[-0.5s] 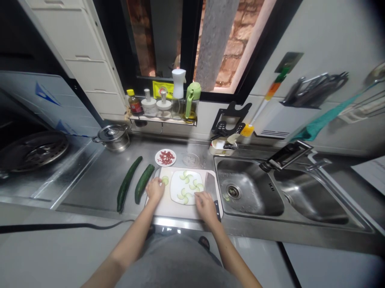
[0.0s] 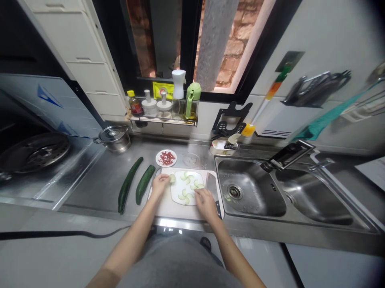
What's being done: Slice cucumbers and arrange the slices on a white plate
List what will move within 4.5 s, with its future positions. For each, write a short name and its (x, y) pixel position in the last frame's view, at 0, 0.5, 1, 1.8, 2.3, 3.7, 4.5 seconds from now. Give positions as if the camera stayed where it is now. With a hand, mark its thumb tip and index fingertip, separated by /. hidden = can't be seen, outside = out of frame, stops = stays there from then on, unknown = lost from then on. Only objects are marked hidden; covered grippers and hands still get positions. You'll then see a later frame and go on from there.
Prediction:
thin cucumber slice: (171, 178) (183, 179) (183, 179) (182, 175) (179, 174) (177, 181) (176, 182)
left hand: (170, 177)/(168, 177) (181, 177)/(179, 176) (182, 177)/(180, 176) (182, 177)/(178, 169) (179, 177)/(176, 169) (174, 181)/(176, 178) (175, 182)/(176, 179)
right hand: (198, 193)/(193, 191) (189, 178)/(186, 176) (187, 177)/(185, 180) (185, 178)/(183, 180) (182, 178)/(180, 180) (179, 184)/(179, 185) (179, 186)/(179, 187)

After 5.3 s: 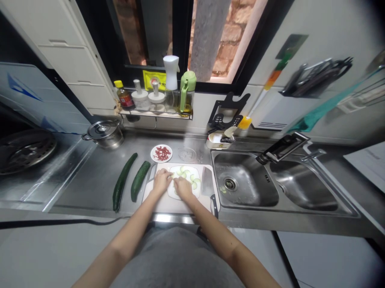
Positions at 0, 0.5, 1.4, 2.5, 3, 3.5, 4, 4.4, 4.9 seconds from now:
thin cucumber slice: hidden hidden hidden (161, 174) (174, 174) (177, 174) (179, 177) (178, 179) (179, 174)
left hand: (171, 177)/(173, 174) (171, 177)/(173, 175) (165, 176)/(166, 172) (160, 175)/(160, 173) (170, 173)/(170, 170) (176, 175)/(174, 171) (174, 172)/(180, 179) (176, 175)/(178, 176) (177, 178)/(178, 169)
right hand: (176, 182)/(175, 182) (176, 182)/(175, 183) (180, 179)/(179, 178) (196, 185)/(192, 185) (191, 175)/(188, 172) (180, 174)/(179, 176) (182, 172)/(181, 175) (179, 174)/(179, 177) (180, 176)/(179, 178)

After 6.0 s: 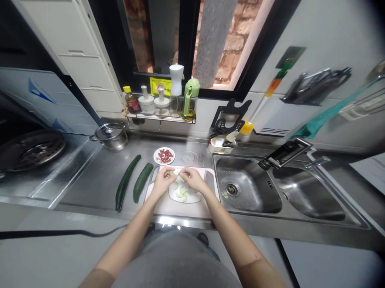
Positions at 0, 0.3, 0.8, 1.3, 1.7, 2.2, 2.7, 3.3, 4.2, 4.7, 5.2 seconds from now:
left hand: (177, 176)/(174, 171) (173, 182)/(173, 179) (172, 181)/(173, 179) (172, 182)/(171, 179) (172, 182)/(171, 179) (173, 182)/(172, 180) (173, 183)/(172, 179) (173, 183)/(173, 180) (173, 186)/(177, 183) stops
right hand: (181, 174)/(180, 177) (180, 177)/(178, 179) (179, 178)/(178, 180) (179, 178)/(178, 179) (178, 180)/(177, 181) (176, 181)/(177, 184) stops

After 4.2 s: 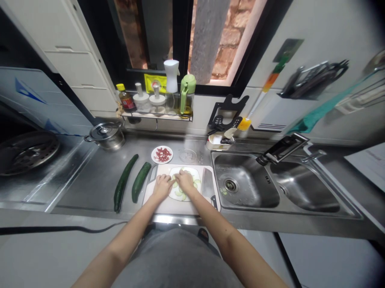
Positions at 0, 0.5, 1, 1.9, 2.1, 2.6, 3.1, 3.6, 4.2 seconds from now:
right hand: (176, 177)/(177, 179) (177, 179)/(178, 181) (177, 180)/(178, 181) (182, 180)/(182, 181) (183, 181)/(183, 181) (178, 179)/(178, 179) (180, 177)/(178, 176) (204, 175)/(200, 173) (199, 179)/(196, 178)

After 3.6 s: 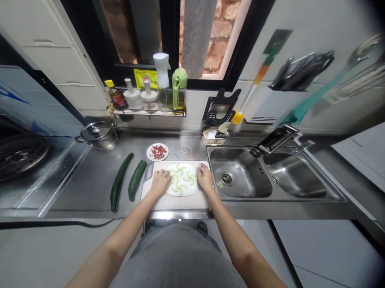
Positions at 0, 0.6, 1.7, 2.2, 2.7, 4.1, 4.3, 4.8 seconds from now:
left hand: (171, 180)/(171, 180) (171, 180)/(171, 180) (171, 181)/(172, 180) (166, 170)/(166, 169) (169, 172)/(167, 167) (167, 176)/(165, 168) (170, 176)/(169, 171) (169, 178)/(169, 175)
right hand: (200, 170)/(196, 168) (196, 174)/(192, 173) (186, 174)/(186, 174) (178, 184)/(178, 186) (173, 184)/(173, 184) (175, 183)/(173, 179) stops

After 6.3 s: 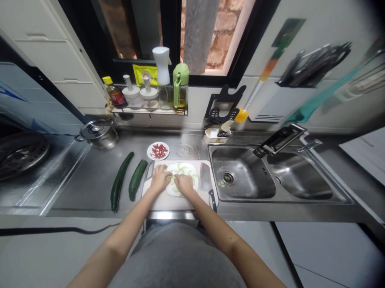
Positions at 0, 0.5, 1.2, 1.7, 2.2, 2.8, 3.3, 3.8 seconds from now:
left hand: (170, 177)/(171, 176) (170, 177)/(171, 175) (156, 154)/(156, 151) (164, 150)/(165, 150) unknown
right hand: (176, 178)/(176, 178) (187, 177)/(185, 176) (200, 177)/(198, 176) (200, 178)/(197, 177) (200, 178)/(196, 178) (199, 177)/(196, 178) (195, 175)/(192, 175) (194, 173)/(191, 173)

